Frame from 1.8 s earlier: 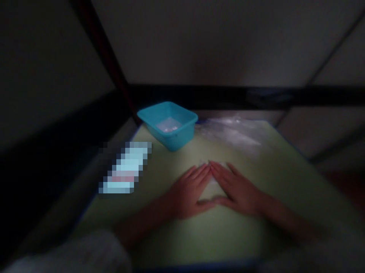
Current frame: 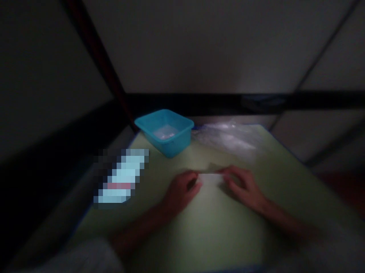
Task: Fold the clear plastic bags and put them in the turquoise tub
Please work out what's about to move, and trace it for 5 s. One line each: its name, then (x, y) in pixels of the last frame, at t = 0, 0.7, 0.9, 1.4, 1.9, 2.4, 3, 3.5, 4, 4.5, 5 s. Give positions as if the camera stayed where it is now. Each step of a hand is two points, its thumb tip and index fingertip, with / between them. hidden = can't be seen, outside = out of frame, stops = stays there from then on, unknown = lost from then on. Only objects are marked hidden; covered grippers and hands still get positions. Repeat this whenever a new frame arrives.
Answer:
small folded clear plastic bag: (211, 180) (215, 182) (214, 184) (214, 187) (213, 186) (212, 180) (211, 180) (211, 179) (213, 178) (214, 183) (247, 189)
turquoise plastic tub: (165, 132) (165, 132) (165, 132) (165, 132) (165, 132) (165, 132) (165, 132) (165, 132) (165, 132) (168, 133) (194, 152)
left hand: (202, 184)/(203, 181) (200, 173)/(200, 173) (200, 175)/(201, 174) (200, 176)/(198, 181) (200, 176)/(196, 183) (202, 178)/(197, 169) (203, 185)/(206, 174) (199, 177)/(195, 163) (156, 140)/(155, 145) (159, 141)/(156, 143) (164, 158)/(168, 155)
right hand: (224, 177)/(221, 179) (219, 177)/(217, 166) (218, 180)/(216, 167) (218, 183)/(215, 170) (218, 182)/(214, 169) (220, 179)/(214, 174) (219, 182)/(212, 173) (219, 179)/(214, 168) (220, 179)/(215, 168) (219, 179)/(215, 170) (243, 174)/(236, 166)

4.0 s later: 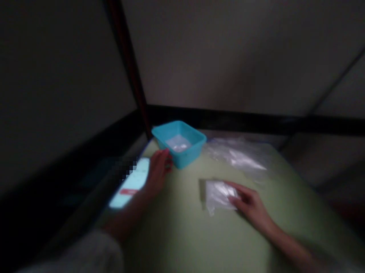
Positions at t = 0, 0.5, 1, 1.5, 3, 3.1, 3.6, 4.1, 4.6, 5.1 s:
small folded clear plastic bag: (221, 196) (221, 201) (258, 215) (210, 181) (205, 187) (205, 187) (206, 188) (205, 187) (205, 186) (206, 183)
turquoise plastic tub: (179, 143) (181, 145) (205, 168) (208, 183) (211, 185) stops
left hand: (170, 151)/(168, 156) (172, 153)/(169, 154) (177, 170)/(180, 167) (177, 176)/(182, 173) (179, 182)/(183, 177) stops
right hand: (227, 198)/(223, 185) (227, 197)/(223, 187) (255, 198)/(247, 189) (219, 170)/(205, 159) (206, 180)/(208, 178) (204, 182)/(205, 182) (206, 188)/(194, 179) (204, 182)/(198, 179) (204, 185)/(201, 189) (214, 199)/(195, 204)

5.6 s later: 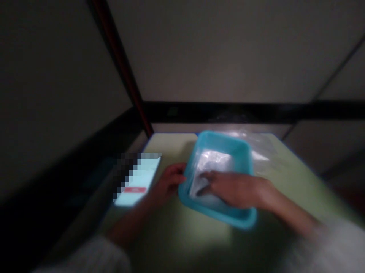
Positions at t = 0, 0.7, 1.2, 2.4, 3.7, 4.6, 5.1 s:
small folded clear plastic bag: (212, 177) (208, 177) (207, 176) (180, 142) stops
turquoise plastic tub: (219, 179) (218, 177) (218, 176) (180, 142) (174, 139) stops
unfolded clear plastic bag: hidden hidden hidden hidden (250, 150) (219, 185) (222, 220)
left hand: (186, 180)/(190, 176) (186, 179)/(190, 174) (187, 178)/(189, 174) (168, 150)/(164, 153) (199, 176)/(197, 176) (209, 188)/(207, 192) (212, 188)/(209, 202)
right hand: (217, 192)/(200, 196) (230, 188)/(216, 199) (228, 186)/(218, 199) (244, 163)/(236, 164) (257, 153)/(256, 150) (234, 192)/(226, 182) (243, 179)/(230, 200)

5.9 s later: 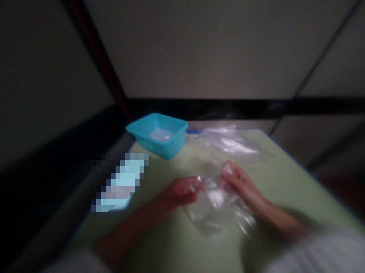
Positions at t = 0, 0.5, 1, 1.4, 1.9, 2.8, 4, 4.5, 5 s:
unfolded clear plastic bag: (216, 202) (215, 198) (207, 213) (207, 212) (208, 217) (208, 208) (210, 202) (212, 194) (208, 167)
left hand: (197, 193)/(204, 189) (193, 184)/(182, 185) (192, 183)/(187, 175) (187, 183)/(193, 172) (198, 199)/(201, 176) unknown
right hand: (221, 169)/(227, 176) (242, 181)/(234, 157) (225, 167)/(223, 159) (227, 172)/(221, 166) (224, 214)/(209, 174) (212, 199)/(204, 174) (231, 167)/(233, 171) (233, 157)/(232, 160) (240, 186)/(241, 189)

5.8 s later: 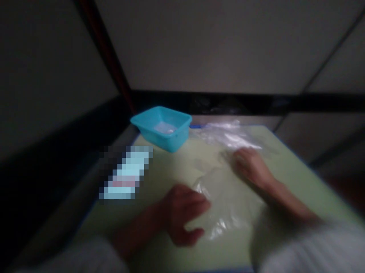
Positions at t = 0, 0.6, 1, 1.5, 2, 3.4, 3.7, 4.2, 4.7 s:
unfolded clear plastic bag: (224, 198) (217, 198) (218, 194) (217, 192) (215, 193) (210, 188) (207, 185) (205, 183) (212, 186)
left hand: (205, 222)/(208, 205) (197, 184)/(198, 186) (195, 176)/(200, 175) (190, 175)/(196, 164) (191, 174)/(192, 164) (196, 178)/(196, 160) (202, 201)/(200, 176) (201, 216)/(198, 185) (202, 219)/(198, 185)
right hand: (238, 161)/(233, 159) (217, 178)/(212, 173) (216, 178)/(213, 173) (215, 183)/(210, 171) (216, 184)/(211, 167) (225, 181)/(225, 159) (210, 188)/(207, 167) (206, 206)/(205, 178) (234, 203)/(231, 176)

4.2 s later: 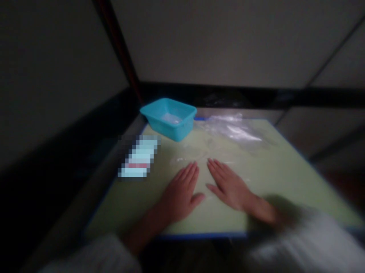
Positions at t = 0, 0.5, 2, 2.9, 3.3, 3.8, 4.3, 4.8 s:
unfolded clear plastic bag: (207, 170) (214, 172) (206, 188) stops
left hand: (203, 196)/(201, 171) (204, 199)/(201, 171) (196, 160)/(200, 153) (200, 159)/(202, 152) (199, 161)/(202, 164) (205, 174)/(213, 160) (207, 189)/(216, 165) unknown
right hand: (208, 188)/(207, 165) (232, 187)/(231, 164) (212, 165)/(207, 154) (220, 161)/(209, 153) (226, 162)/(217, 155) (231, 165)/(229, 163) (233, 167)/(237, 158) (235, 155)/(240, 157)

